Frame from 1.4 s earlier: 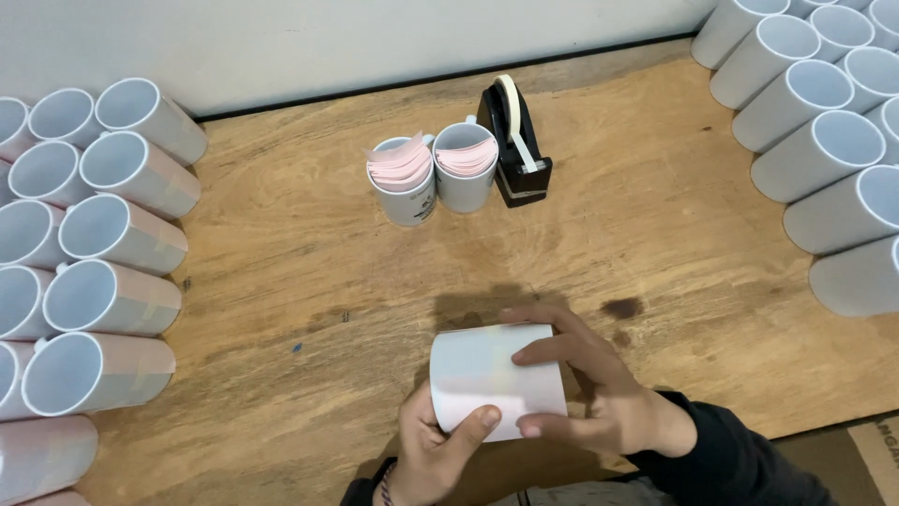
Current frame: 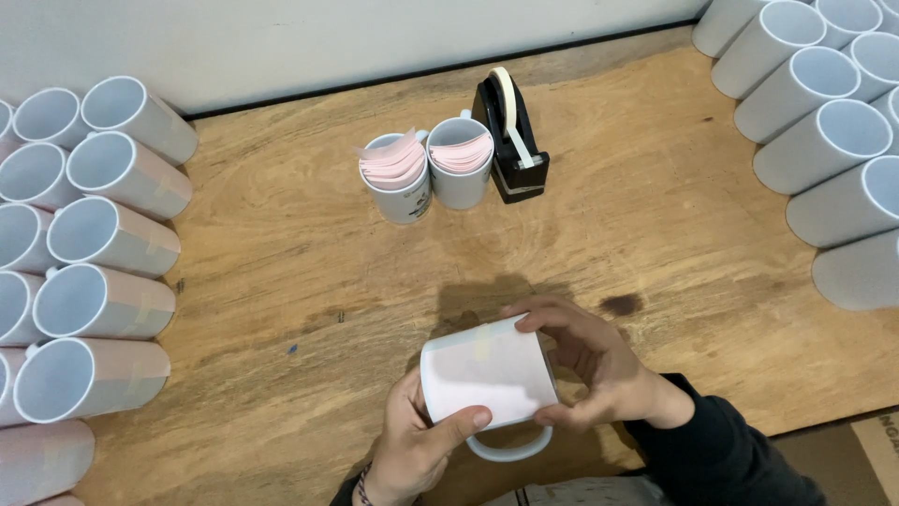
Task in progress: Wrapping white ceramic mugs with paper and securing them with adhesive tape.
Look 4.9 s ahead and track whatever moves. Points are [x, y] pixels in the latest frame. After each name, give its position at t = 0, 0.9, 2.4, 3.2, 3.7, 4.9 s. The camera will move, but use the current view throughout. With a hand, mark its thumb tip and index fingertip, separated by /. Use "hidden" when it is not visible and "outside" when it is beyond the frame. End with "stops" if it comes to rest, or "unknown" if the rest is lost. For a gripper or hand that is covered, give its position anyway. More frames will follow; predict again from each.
white mug wrapped in pink paper: [487, 377] [469, 352] [454, 345] [453, 345] [460, 346] [440, 397]
small piece of adhesive tape: hidden hidden [538, 189] [488, 374] [489, 378] hidden
left hand: [488, 417]/[477, 351] [461, 382]/[461, 372] [444, 361]/[447, 344] [471, 386]/[463, 386] [474, 389]/[466, 383] [393, 468]/[408, 438]
right hand: [536, 415]/[517, 330] [530, 325]/[505, 266] [539, 188]/[545, 201] [490, 365]/[487, 375] [496, 371]/[517, 371] [449, 465]/[460, 357]

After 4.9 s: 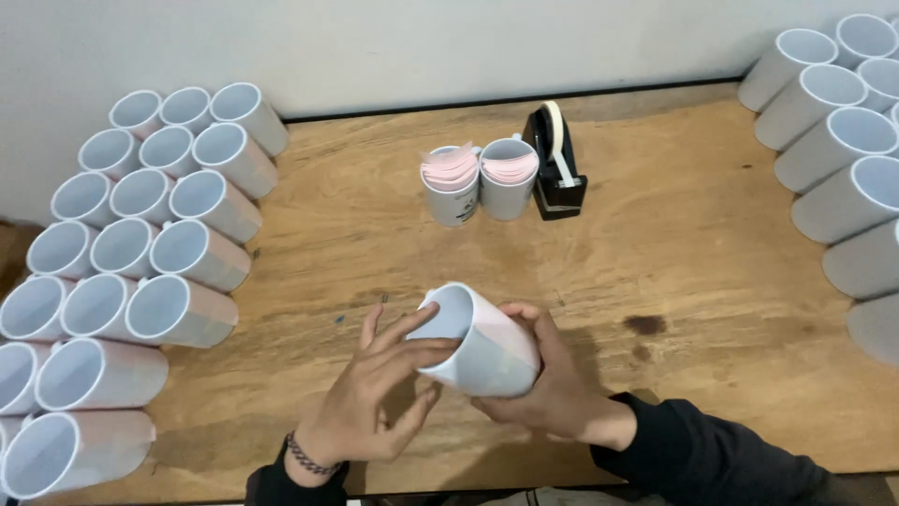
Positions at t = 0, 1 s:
white mug wrapped in pink paper: [478, 342] [228, 338]
left hand: [434, 388]/[450, 363] [250, 362]/[188, 341]
right hand: [477, 403]/[497, 318] [225, 380]/[231, 308]

